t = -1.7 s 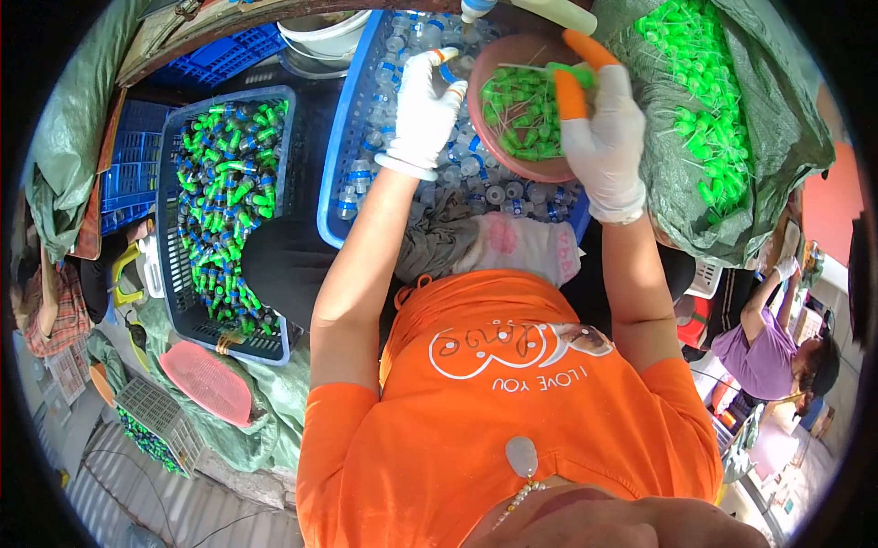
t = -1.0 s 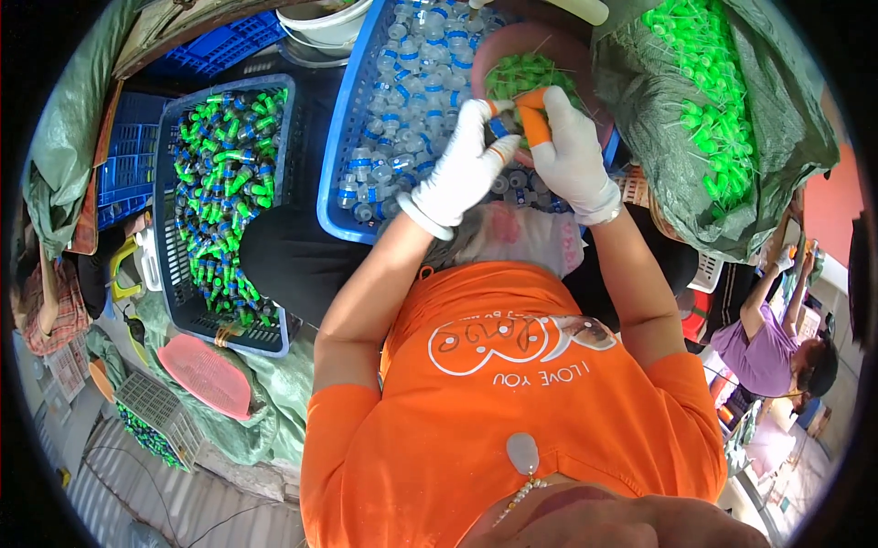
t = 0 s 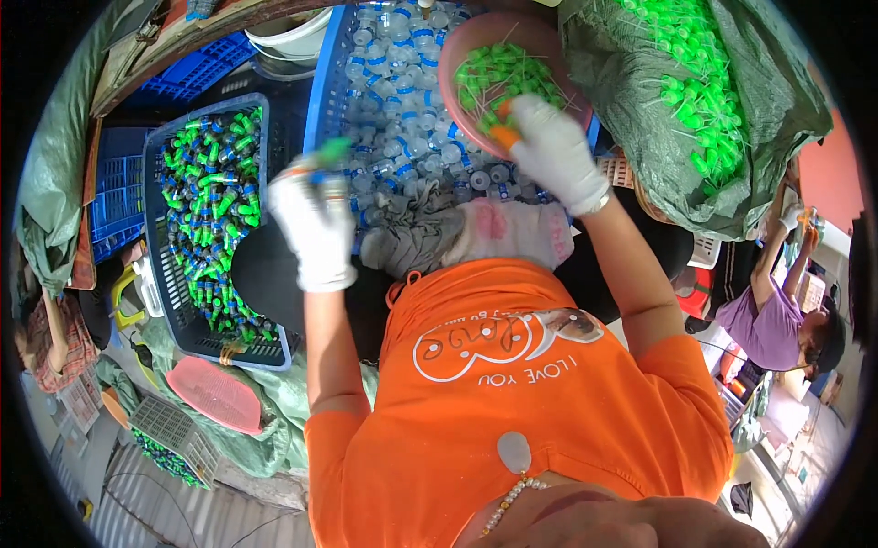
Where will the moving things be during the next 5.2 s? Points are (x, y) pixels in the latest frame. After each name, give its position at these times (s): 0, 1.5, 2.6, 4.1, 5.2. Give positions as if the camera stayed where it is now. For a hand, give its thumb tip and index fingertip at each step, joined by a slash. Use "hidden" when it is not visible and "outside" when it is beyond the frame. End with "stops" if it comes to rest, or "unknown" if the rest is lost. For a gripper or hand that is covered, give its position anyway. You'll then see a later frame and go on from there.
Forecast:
small clear bottle with blue label: hidden (419, 29) (417, 49) (461, 177) hidden
green cap with thin tube: hidden (542, 27) (533, 47) (484, 164) hidden
left hand: (331, 181)/(311, 161) (432, 49)/(412, 17) (424, 66)/(409, 36) (462, 183)/(460, 157) (404, 132)/(398, 104)
right hand: (504, 132)/(509, 112) (534, 35)/outside (522, 54)/(522, 13) (477, 183)/(481, 166) (468, 105)/(468, 87)

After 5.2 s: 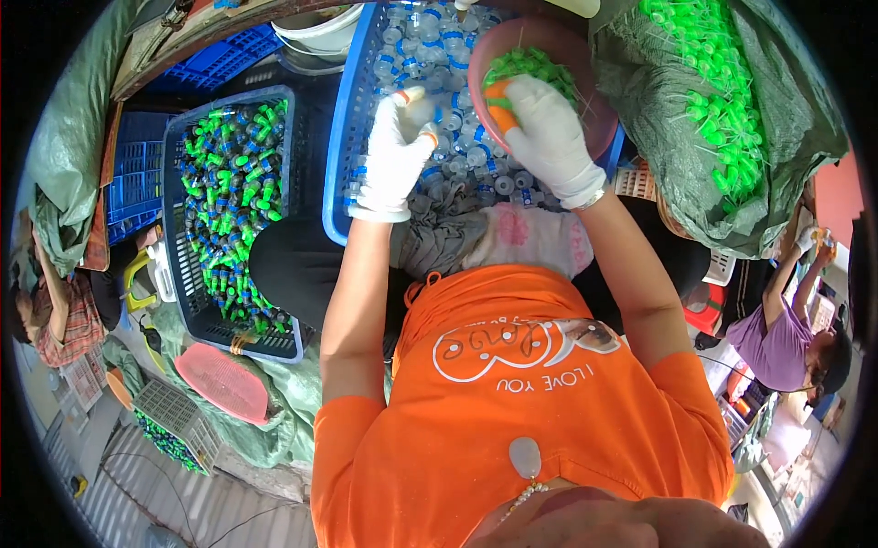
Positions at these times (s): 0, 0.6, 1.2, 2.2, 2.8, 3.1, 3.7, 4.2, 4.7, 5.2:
small clear bottle with blue label: (418, 112) (447, 37) (448, 32) (486, 98) (519, 152) (501, 162) hidden hidden hidden hidden
green cap with thin tube: (499, 103) (580, 51) (577, 42) (526, 94) (540, 150) (527, 158) hidden hidden hidden hidden
small clear bottle with blue label: hidden hidden hidden hidden hidden hidden (402, 94) (422, 66) (449, 33) (451, 34)
green cap with thin tube: hidden hidden hidden hidden hidden hidden hidden (559, 80) (582, 36) (578, 40)
cream dispenser lever: (576, 4) (576, 4) outside outside outside outside outside outside outside (535, 0)
left hand: (432, 132)/(426, 105) (458, 58)/(445, 23) (465, 44)/(448, 18) (501, 122)/(491, 83) (511, 163)/(514, 126) (508, 178)/(506, 145) (410, 107)/(402, 94) (431, 77)/(414, 52) (460, 47)/(437, 13) (464, 48)/(448, 16)
right hand: (497, 110)/(498, 92) (564, 55)/(558, 24) (562, 47)/(560, 9) (525, 95)/(525, 78) (536, 143)/(538, 140) (525, 160)/(524, 144) (523, 78)/(527, 65) (547, 90)/(551, 62) (565, 43)/(565, 6) (563, 47)/(560, 10)

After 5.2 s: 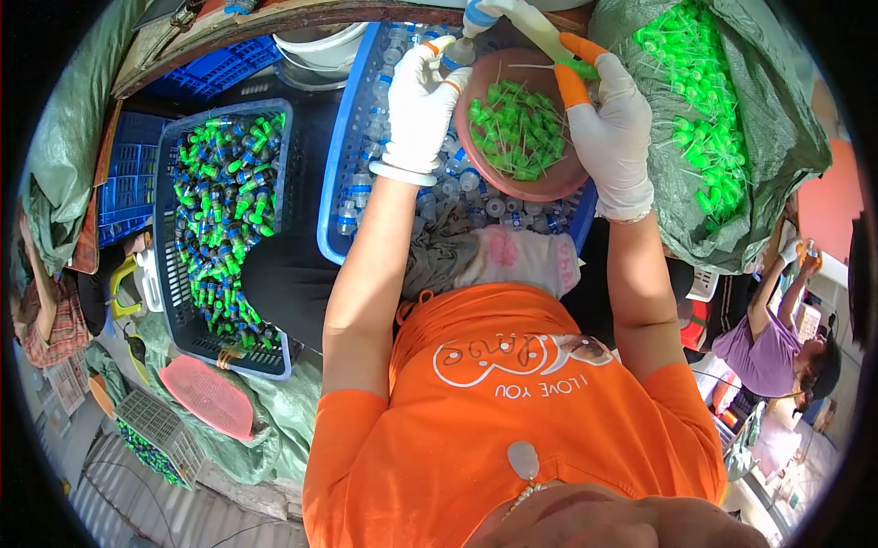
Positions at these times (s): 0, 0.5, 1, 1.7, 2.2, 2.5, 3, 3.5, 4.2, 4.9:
small clear bottle with blue label: (456, 58) (453, 65) (492, 127) (511, 195) hidden hidden hidden hidden hidden hidden
green cap with thin tube: (578, 70) (589, 74) (530, 115) (533, 189) hidden hidden hidden hidden hidden hidden
small clear bottle with blue label: hidden hidden hidden hidden hidden hidden (434, 91) (458, 54) (458, 55) (479, 110)
green cap with thin tube: hidden hidden hidden hidden hidden hidden (569, 117) (584, 72) (577, 74) (548, 99)
cream dispenser lever: (540, 30) (553, 21) (574, 33) (574, 33) (574, 33) (574, 33) (574, 33) (554, 30) (543, 33) (569, 34)
left hand: (467, 72)/(455, 40) (462, 80)/(447, 50) (504, 148)/(498, 111) (510, 208)/(512, 180) (374, 158)/(369, 145) (430, 133)/(421, 126) (423, 102)/(418, 78) (462, 67)/(458, 37) (464, 70)/(459, 36) (477, 129)/(478, 93)
right hand: (563, 76)/(563, 40) (565, 76)/(574, 34) (520, 119)/(522, 99) (525, 196)/(523, 185) (522, 109)/(524, 94) (512, 117)/(519, 103) (568, 123)/(559, 102) (576, 62)/(580, 34) (571, 68)/(566, 43) (539, 97)/(541, 72)

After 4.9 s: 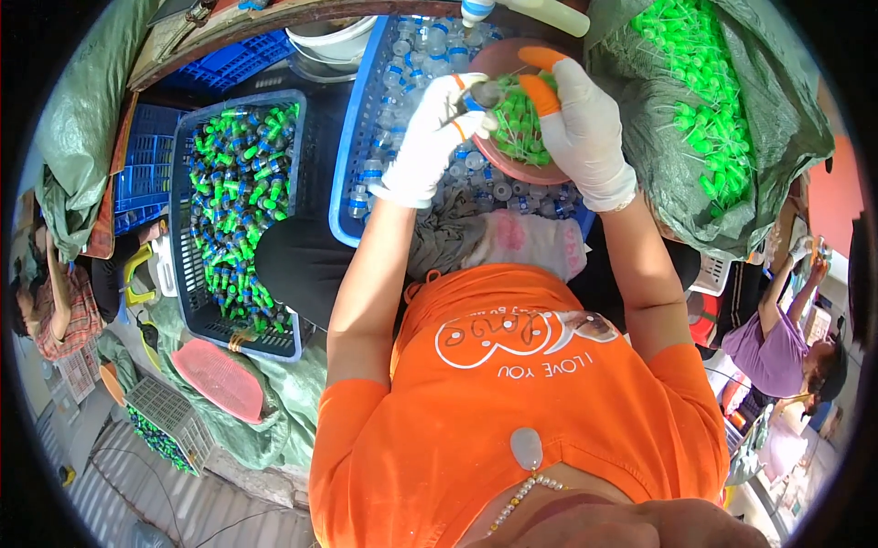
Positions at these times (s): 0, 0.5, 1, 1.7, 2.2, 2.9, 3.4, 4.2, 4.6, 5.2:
small clear bottle with blue label: (480, 96) (522, 126) (516, 145) (516, 199) (481, 211) hidden hidden hidden hidden hidden
green cap with thin tube: (543, 82) (545, 118) (536, 138) (534, 193) (500, 200) hidden hidden hidden hidden hidden
small clear bottle with blue label: hidden hidden hidden hidden hidden hidden (450, 55) (463, 46) (462, 46) (480, 114)
green cap with thin tube: hidden hidden hidden hidden hidden hidden (573, 66) (570, 57) (568, 57) (513, 102)
cream dispenser lever: (553, 14) (553, 14) (553, 14) (553, 14) (553, 14) (553, 14) (553, 14) (532, 18) (533, 17) (555, 14)
left hand: (479, 114)/(479, 80) (536, 143)/(522, 107) (522, 159)/(514, 125) (517, 205)/(520, 177) (489, 222)/(484, 188) (445, 165)/(450, 143) (451, 76)/(440, 46) (475, 64)/(465, 33) (474, 66)/(464, 34) (495, 136)/(491, 100)
right hand: (534, 81)/(535, 56) (542, 119)/(548, 104) (532, 131)/(529, 122) (530, 194)/(524, 200) (498, 202)/(495, 190) (539, 126)/(537, 108) (553, 78)/(560, 40) (560, 65)/(557, 28) (559, 63)/(560, 27) (517, 110)/(511, 87)

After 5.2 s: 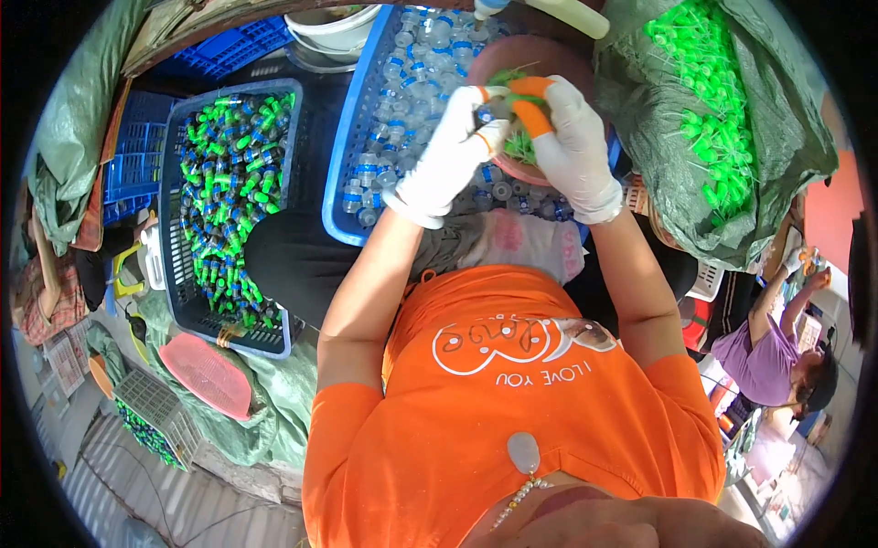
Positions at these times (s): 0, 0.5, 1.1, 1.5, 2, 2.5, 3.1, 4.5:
small clear bottle with blue label: (491, 111) (520, 140) (392, 148) hidden hidden hidden hidden hidden
green cap with thin tube: (528, 101) (541, 140) (418, 145) hidden hidden hidden hidden hidden
small clear bottle with blue label: hidden hidden hidden hidden (429, 97) (475, 43) (475, 37) (512, 128)
green cap with thin tube: hidden hidden hidden hidden (563, 96) (602, 57) (598, 59) (549, 122)
cream dispenser lever: (573, 14) (573, 14) (573, 14) (573, 14) (573, 14) (580, 6) (561, 12) (590, 21)
left hand: (506, 135)/(503, 97) (518, 156)/(527, 125) (401, 168)/(396, 144) (423, 134)/(423, 122) (440, 116)/(434, 99) (481, 70)/(474, 24) (491, 54)/(476, 20) (523, 142)/(520, 105)
right hand: (530, 110)/(527, 86) (540, 142)/(538, 132) (506, 141)/(508, 125) (534, 101)/(535, 85) (555, 99)/(563, 79) (581, 61)/(598, 27) (579, 63)/(584, 26) (533, 119)/(537, 106)

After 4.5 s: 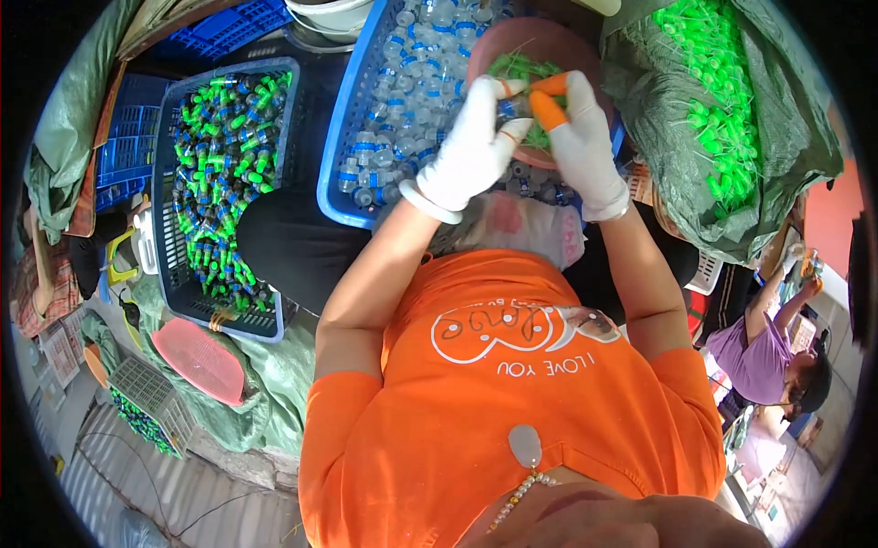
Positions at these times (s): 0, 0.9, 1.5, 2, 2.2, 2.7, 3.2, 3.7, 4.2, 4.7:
small clear bottle with blue label: (512, 108) (409, 141) hidden hidden hidden hidden hidden hidden hidden hidden
green cap with thin tube: (550, 103) (439, 140) hidden hidden hidden hidden hidden hidden hidden hidden
small clear bottle with blue label: hidden hidden (395, 113) (466, 25) (477, 19) (475, 20) (473, 20) (500, 69) (520, 95) (510, 154)
green cap with thin tube: hidden hidden hidden (613, 44) (608, 38) (606, 40) (606, 40) (563, 65) (550, 93) (532, 151)
cream dispenser lever: (599, 4) (599, 4) (599, 4) (599, 4) outside outside outside outside stops
left hand: (522, 122)/(520, 85) (421, 164)/(416, 138) (410, 140)/(416, 121) (458, 38)/(455, 11) (474, 33)/(475, 9) (481, 35)/(471, 3) (480, 37)/(471, 3) (503, 87)/(504, 50) (527, 111)/(522, 73) (509, 165)/(512, 135)
right hand: (534, 99)/(538, 86) (513, 143)/(512, 119) (538, 78)/(545, 57) (595, 40)/(611, 17) (593, 39)/(603, 2) (590, 38)/(587, 11) (591, 40)/(591, 12) (556, 67)/(558, 46) (540, 101)/(541, 88) (521, 138)/(512, 144)

